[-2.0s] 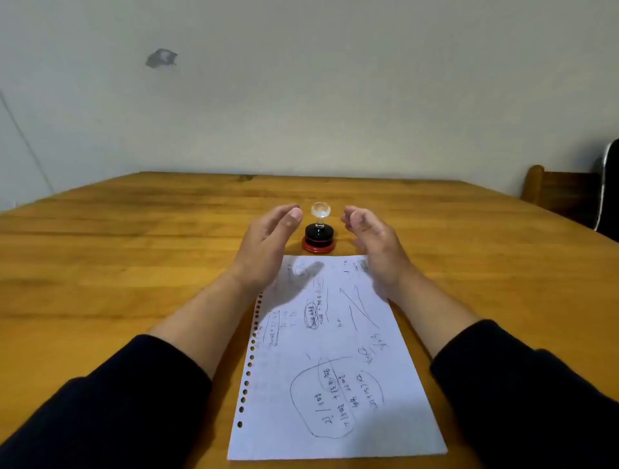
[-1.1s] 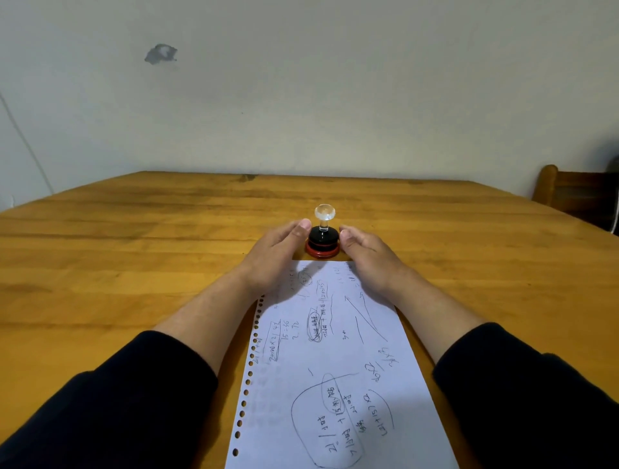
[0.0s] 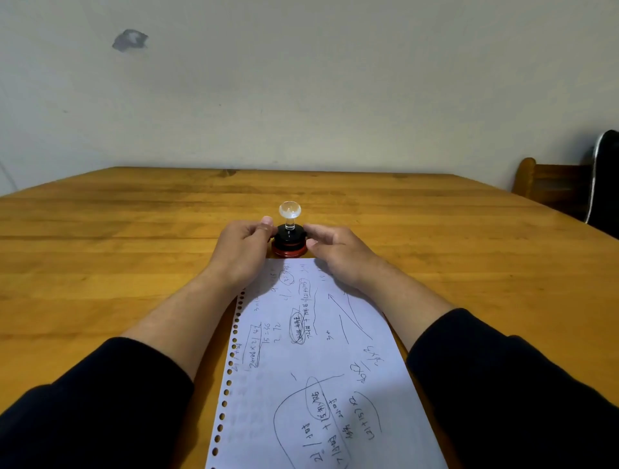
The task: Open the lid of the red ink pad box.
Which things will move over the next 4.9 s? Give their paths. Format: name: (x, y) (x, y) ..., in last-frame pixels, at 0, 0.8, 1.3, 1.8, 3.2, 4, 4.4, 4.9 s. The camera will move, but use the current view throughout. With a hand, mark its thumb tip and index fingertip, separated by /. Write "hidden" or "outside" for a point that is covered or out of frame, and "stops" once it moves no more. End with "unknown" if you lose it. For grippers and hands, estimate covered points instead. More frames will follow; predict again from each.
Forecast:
seal with clear knob and black base: (290, 226) (330, 222) (336, 231) stops
round black seal cap: (289, 243) (326, 239) (332, 247) stops
round red ink pad tin: (289, 251) (294, 249) (290, 247) (289, 246) (311, 233) stops
red tin lid with gold inside: (289, 249) (292, 243) (291, 241) (289, 241) (308, 228) (285, 207) (266, 224) (255, 242)
left hand: (269, 216)/(287, 232) (299, 241)/(308, 227) (300, 250)/(289, 221) (300, 255)/(284, 229) (322, 246)/(314, 218) (290, 202)/(284, 185) (276, 226)/(259, 210) (274, 249)/(249, 227)
right hand: (310, 248)/(293, 241) (313, 241)/(323, 231) (322, 249)/(331, 236) (341, 234)/(353, 212) (327, 224)/(296, 229) (334, 223)/(295, 235) stops

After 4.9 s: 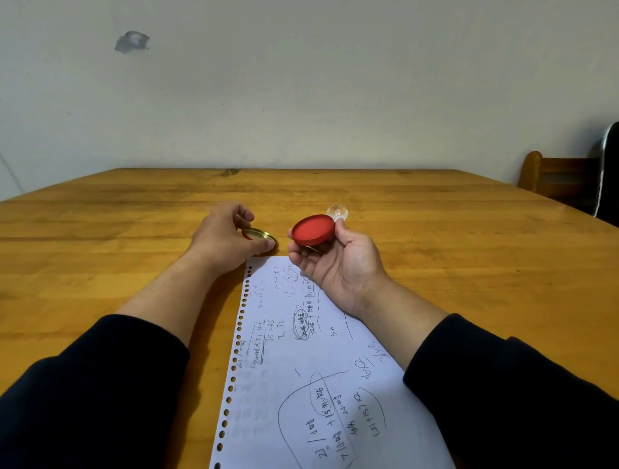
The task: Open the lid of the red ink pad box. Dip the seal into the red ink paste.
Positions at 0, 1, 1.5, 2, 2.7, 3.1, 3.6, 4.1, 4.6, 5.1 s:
seal with clear knob and black base: (337, 218) (337, 218) (337, 218) (337, 218) (343, 225) (341, 213) (341, 210) (342, 209) (350, 204) (358, 213)
round black seal cap: (334, 246) (334, 246) (334, 246) (334, 246) (333, 245) (327, 234) (323, 231) (322, 229) (325, 226) (327, 231)
round red ink pad tin: (313, 230) (320, 222) (294, 219) (298, 240) stops
left hand: (277, 246)/(252, 224) (320, 240)/(313, 196) (304, 235)/(288, 202) (304, 251)/(292, 216) (319, 244)/(301, 210) (338, 239)/(321, 220) (342, 238)/(333, 227) (338, 239)/(335, 229) (341, 238)/(330, 212) (336, 239)/(319, 202)
right hand: (333, 216)/(294, 233) (342, 210)/(310, 218) (360, 208)/(347, 212) (348, 232)/(343, 210) (332, 224)/(332, 224) (328, 213)/(327, 215) (328, 208)/(324, 217) (330, 203)/(327, 215) (344, 194)/(333, 206) (349, 199)/(339, 217)

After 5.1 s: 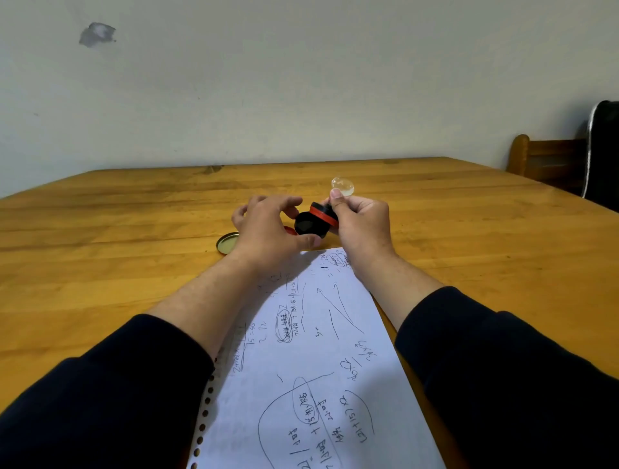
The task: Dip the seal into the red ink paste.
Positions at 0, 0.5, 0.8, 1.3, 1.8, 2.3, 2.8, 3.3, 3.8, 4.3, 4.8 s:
seal with clear knob and black base: (331, 205) (332, 209) (331, 213) (326, 210) (314, 211) (303, 216) (280, 200) (276, 211) (277, 218) stops
round black seal cap: (309, 225) (317, 232) (316, 236) (311, 240) stops
left hand: (320, 233)/(300, 196) (319, 237)/(307, 202) (317, 238)/(306, 207) (290, 222)/(291, 199) (284, 275)/(270, 212) (274, 292)/(272, 217) (284, 213)/(280, 193) (279, 225)/(280, 207) (280, 232)/(279, 218) (279, 235)/(280, 224) (281, 235)/(280, 224)
right hand: (332, 191)/(321, 210) (334, 195)/(329, 218) (331, 198)/(327, 222) (321, 193)/(316, 210) (307, 197)/(305, 208) (293, 204)/(297, 218) (271, 193)/(274, 199) (276, 202)/(283, 188) (276, 202)/(278, 189) (277, 207)/(277, 192) (273, 204)/(272, 190)

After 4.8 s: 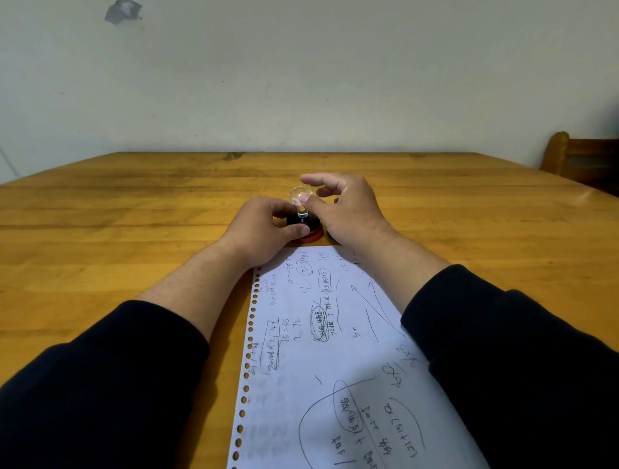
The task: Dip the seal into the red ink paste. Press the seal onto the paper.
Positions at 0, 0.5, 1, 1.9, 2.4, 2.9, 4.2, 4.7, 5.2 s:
seal with clear knob and black base: (303, 214) (303, 215) (302, 215) (303, 216) (305, 197) (335, 225) (461, 458) stops
left hand: (306, 227)/(306, 215) (305, 229)/(305, 214) (304, 228)/(302, 215) (306, 230)/(307, 216) (310, 214)/(302, 189) (344, 253)/(331, 228) outside/(448, 444) outside/(450, 429) outside/(450, 434)
right hand: (301, 194)/(300, 178) (340, 209)/(302, 189) (340, 213)/(300, 189) (298, 209)/(301, 199) (303, 190)/(302, 168) (327, 212)/(335, 164) (451, 460)/(427, 386) (443, 453)/(428, 389) (451, 468)/(426, 393)

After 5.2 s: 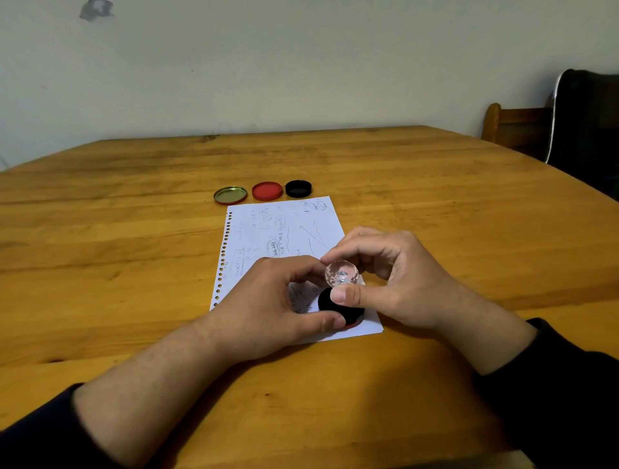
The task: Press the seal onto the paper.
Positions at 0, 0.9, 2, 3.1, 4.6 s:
seal with clear knob and black base: (342, 293) (343, 298) (343, 299) (343, 299) (340, 267)
left hand: (340, 317)/(340, 283) (343, 322)/(342, 276) (340, 324)/(341, 282) (343, 324)/(339, 285) (334, 286)/(331, 261)
right hand: (333, 294)/(324, 261) (341, 279)/(339, 267) (338, 275)/(338, 262) (337, 279)/(334, 265) (335, 269)/(334, 237)

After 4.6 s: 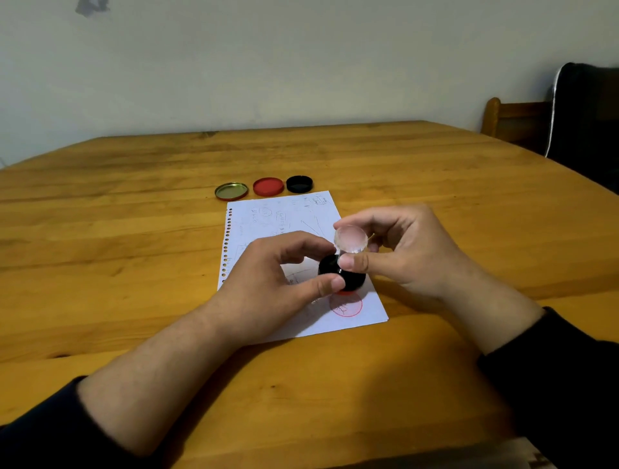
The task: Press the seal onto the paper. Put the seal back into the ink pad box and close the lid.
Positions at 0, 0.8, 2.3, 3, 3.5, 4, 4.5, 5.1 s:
seal with clear knob and black base: (344, 261) (316, 220) (299, 169) stops
red tin lid with gold inside: (231, 191) (231, 191) (231, 191) (231, 191) (231, 191) (231, 191) (239, 187) (238, 178)
left hand: (339, 280)/(335, 255) (320, 245)/(310, 218) (272, 185)/(291, 176) (273, 192)/(292, 178) (273, 189)/(293, 178) (269, 187)/(289, 177) (242, 187)/(243, 167) (253, 183)/(241, 172)
right hand: (339, 263)/(337, 231) (307, 218)/(310, 184) (294, 169)/(300, 150) (295, 174)/(301, 154) stops

